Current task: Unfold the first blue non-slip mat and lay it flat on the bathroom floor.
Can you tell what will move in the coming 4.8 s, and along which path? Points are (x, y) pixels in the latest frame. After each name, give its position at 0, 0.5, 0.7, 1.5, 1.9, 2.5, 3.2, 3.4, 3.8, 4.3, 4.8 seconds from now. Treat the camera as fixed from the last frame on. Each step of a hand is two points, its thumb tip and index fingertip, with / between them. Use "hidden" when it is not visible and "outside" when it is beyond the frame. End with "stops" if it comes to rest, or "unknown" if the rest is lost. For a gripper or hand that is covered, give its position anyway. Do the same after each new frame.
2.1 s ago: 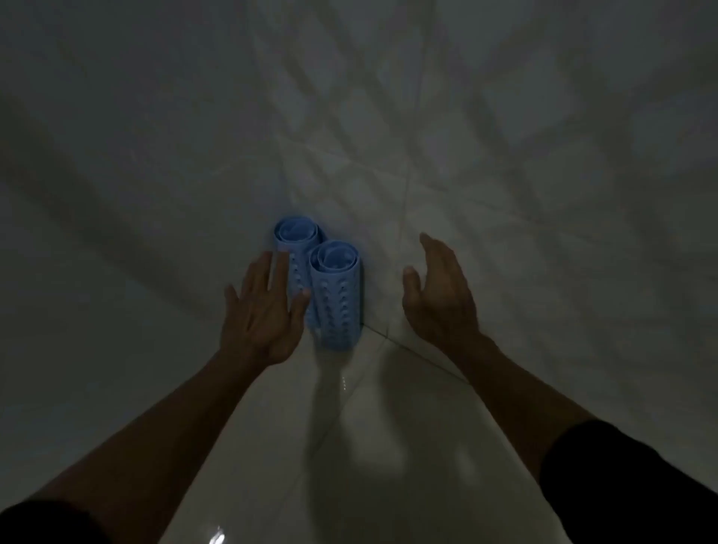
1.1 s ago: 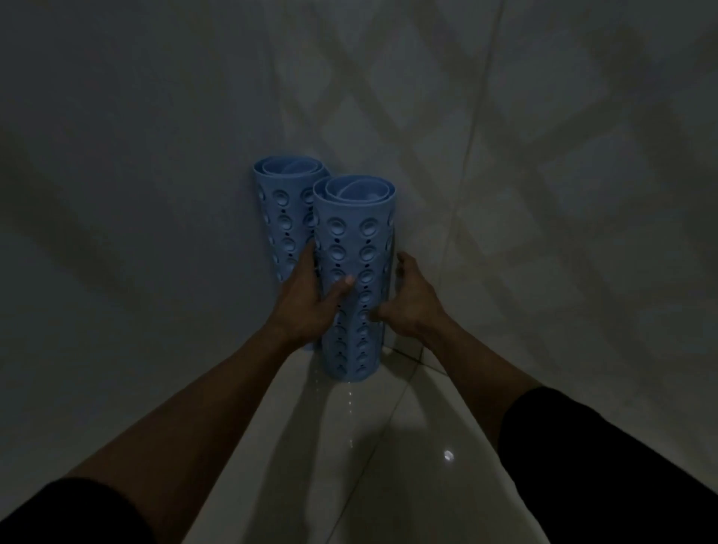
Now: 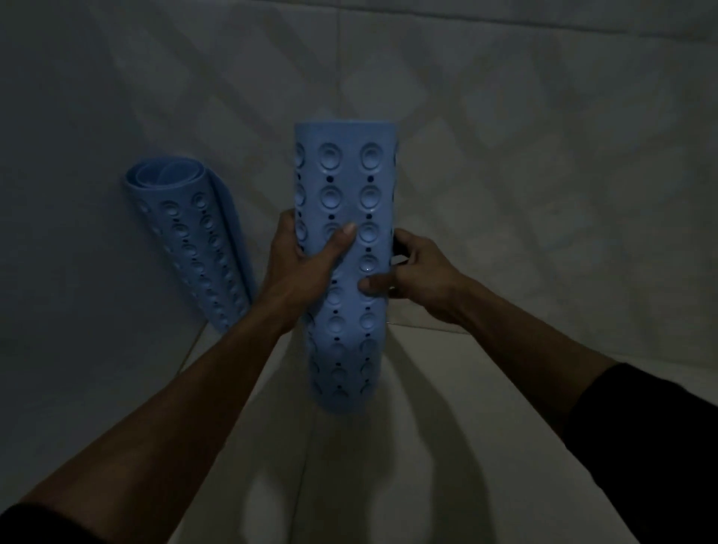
blue non-slip bath mat: (344, 265) (509, 323) (563, 380) (689, 484) (663, 473) (641, 474) (626, 479) (627, 482) (618, 490) (574, 491) (584, 488)
left hand: (352, 226)/(326, 209) (513, 254)/(491, 251) (586, 306)/(559, 303) outside/(655, 441) (687, 452)/(626, 432) (650, 448)/(603, 435) (633, 493)/(628, 487) (621, 490)/(590, 475) (605, 505)/(548, 475) (520, 500)/(469, 476) (501, 494)/(462, 468)
right hand: (360, 289)/(367, 245) (559, 312)/(549, 284) (649, 374)/(607, 349) outside/(717, 453) (707, 451)/(677, 443) (698, 460)/(676, 440) (643, 470)/(637, 438) (649, 470)/(642, 441) (602, 496)/(604, 468) (522, 485)/(520, 459) (504, 468)/(508, 439)

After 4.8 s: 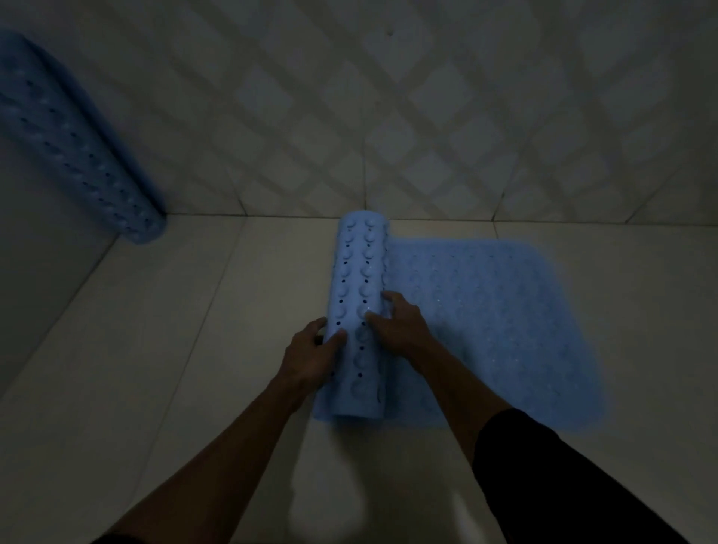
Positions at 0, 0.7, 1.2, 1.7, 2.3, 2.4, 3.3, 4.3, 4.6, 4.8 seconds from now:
blue non-slip bath mat: (454, 328) (418, 326) (401, 325) (393, 329) (380, 321) stops
left hand: (350, 325)/(332, 317) (296, 353)/(278, 326) (247, 364)/(239, 328) (229, 331)/(230, 326) (239, 355)/(240, 317) (241, 341)/(238, 315) (300, 272)/(291, 247) (362, 286)/(349, 260) (469, 290)/(462, 261) (471, 295)/(465, 264)
right hand: (366, 310)/(384, 292) (298, 310)/(313, 296) (267, 322)/(273, 306) (285, 338)/(284, 308) (283, 333)/(285, 308) (288, 325)/(293, 301) (324, 268)/(338, 242) (385, 279)/(399, 252) (487, 278)/(507, 253) (486, 278)/(505, 254)

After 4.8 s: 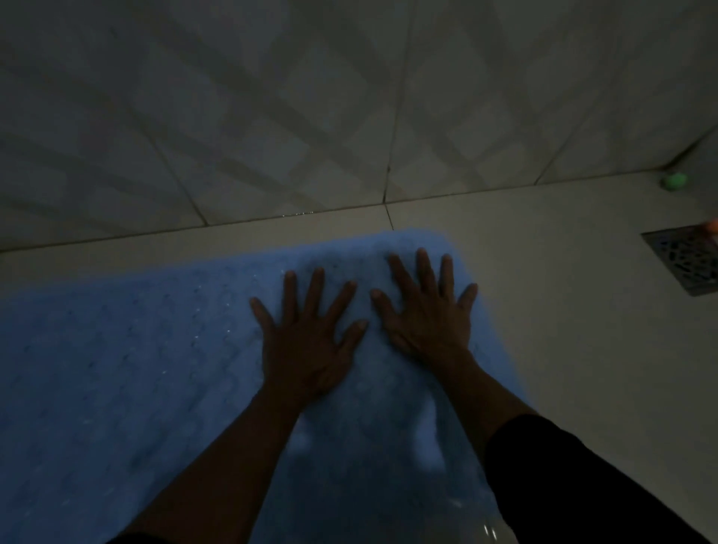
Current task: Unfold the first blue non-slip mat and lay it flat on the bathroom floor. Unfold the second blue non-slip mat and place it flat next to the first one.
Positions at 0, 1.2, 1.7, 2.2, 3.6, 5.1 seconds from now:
left hand: (359, 324)/(347, 279) (371, 449)/(351, 386) (369, 451)/(353, 389) (369, 449)/(352, 389) (6, 490)/outside outside
right hand: (378, 293)/(399, 252) (393, 423)/(415, 365) (395, 425)/(421, 369) (397, 422)/(425, 368) (46, 468)/(68, 398) outside

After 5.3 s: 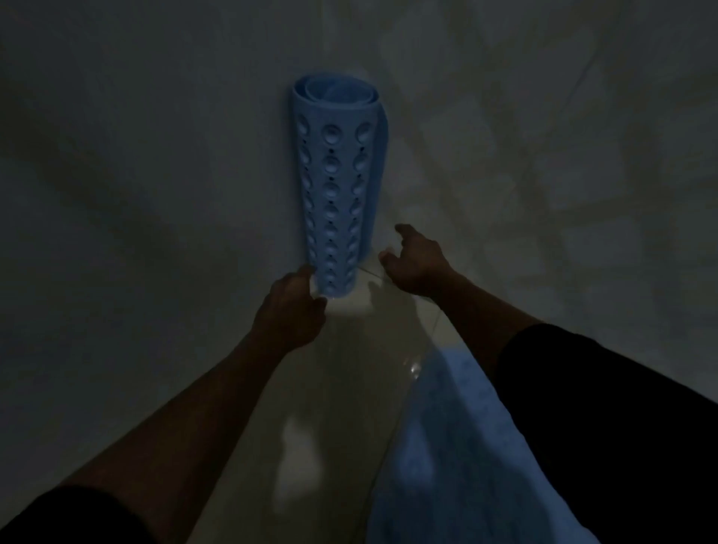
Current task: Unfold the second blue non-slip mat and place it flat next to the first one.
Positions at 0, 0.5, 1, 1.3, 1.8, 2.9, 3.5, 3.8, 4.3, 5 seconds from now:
blue non-slip bath mat: (337, 185) (336, 186) (353, 208) (409, 210) outside outside outside outside outside hidden
left hand: (322, 299)/(311, 270) (361, 200)/(335, 175) (374, 224)/(328, 196) (435, 222)/(367, 188) outside/(713, 195) outside outside outside outside outside
right hand: (380, 253)/(401, 224) (337, 229)/(366, 218) (356, 258)/(364, 224) (398, 276)/(422, 225) outside outside outside outside outside outside

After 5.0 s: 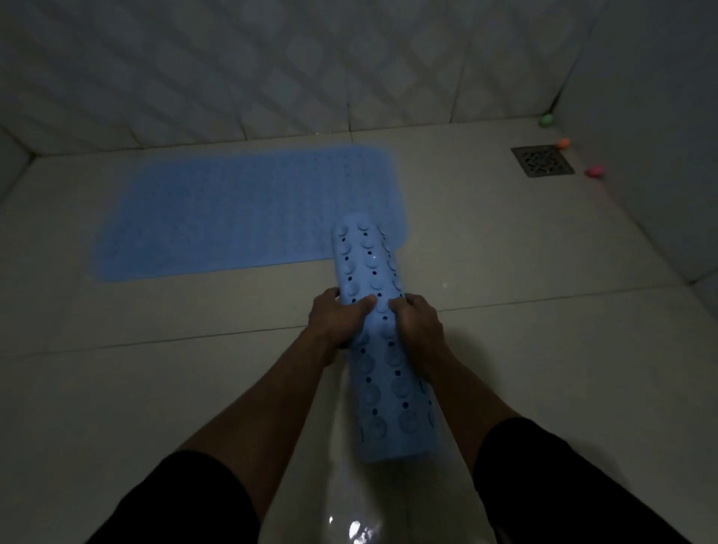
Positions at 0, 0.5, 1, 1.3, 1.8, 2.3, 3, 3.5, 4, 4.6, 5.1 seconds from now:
blue non-slip bath mat: (379, 334) (372, 347) (373, 338) (385, 341) (374, 347) (357, 350) (360, 347) (351, 347) (338, 354) (324, 364) (317, 361)
left hand: (382, 297)/(354, 293) (390, 304)/(346, 294) (396, 298)/(352, 296) (394, 316)/(369, 303) (353, 328)/(327, 313) (325, 331)/(305, 324) (329, 329)/(309, 321) (296, 336)/(286, 331) (239, 328)/(236, 337) (159, 339)/(172, 353) (149, 363)/(123, 352)
right hand: (392, 300)/(396, 298) (406, 306)/(408, 304) (406, 301)/(408, 305) (409, 311)/(414, 316) (397, 317)/(400, 319) (343, 328)/(356, 310) (342, 324)/(353, 300) (328, 319)/(345, 303) (266, 336)/(301, 311) (190, 330)/(235, 309) (149, 323)/(177, 305)

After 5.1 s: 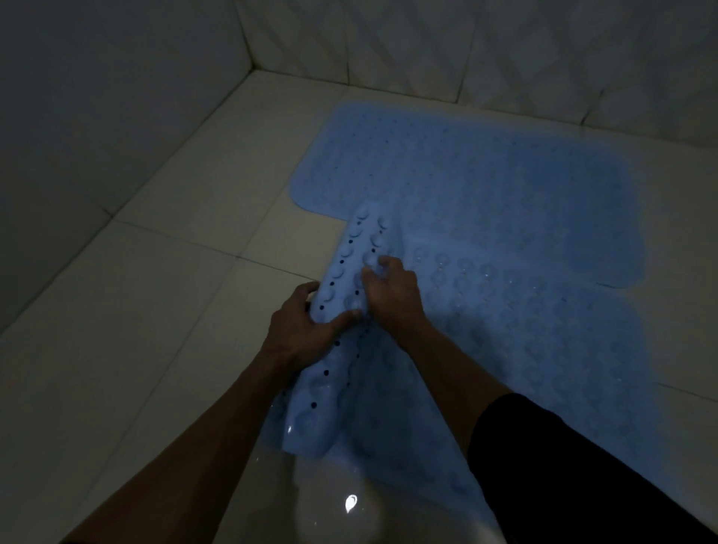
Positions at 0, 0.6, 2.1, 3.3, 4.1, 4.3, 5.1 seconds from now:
blue non-slip bath mat: (460, 365) (453, 363) (434, 359) stops
left hand: (358, 312)/(324, 286) (308, 317)/(277, 276) (318, 286)/(300, 254) (310, 248)/(297, 222) (287, 305)/(268, 279) (278, 336)/(259, 303) (285, 335)/(270, 304)
right hand: (361, 268)/(381, 259) (346, 293)/(348, 266) (351, 294)/(366, 257) (335, 260)/(345, 224) (314, 312)/(321, 274) (305, 360)/(314, 313) (313, 355)/(318, 316)

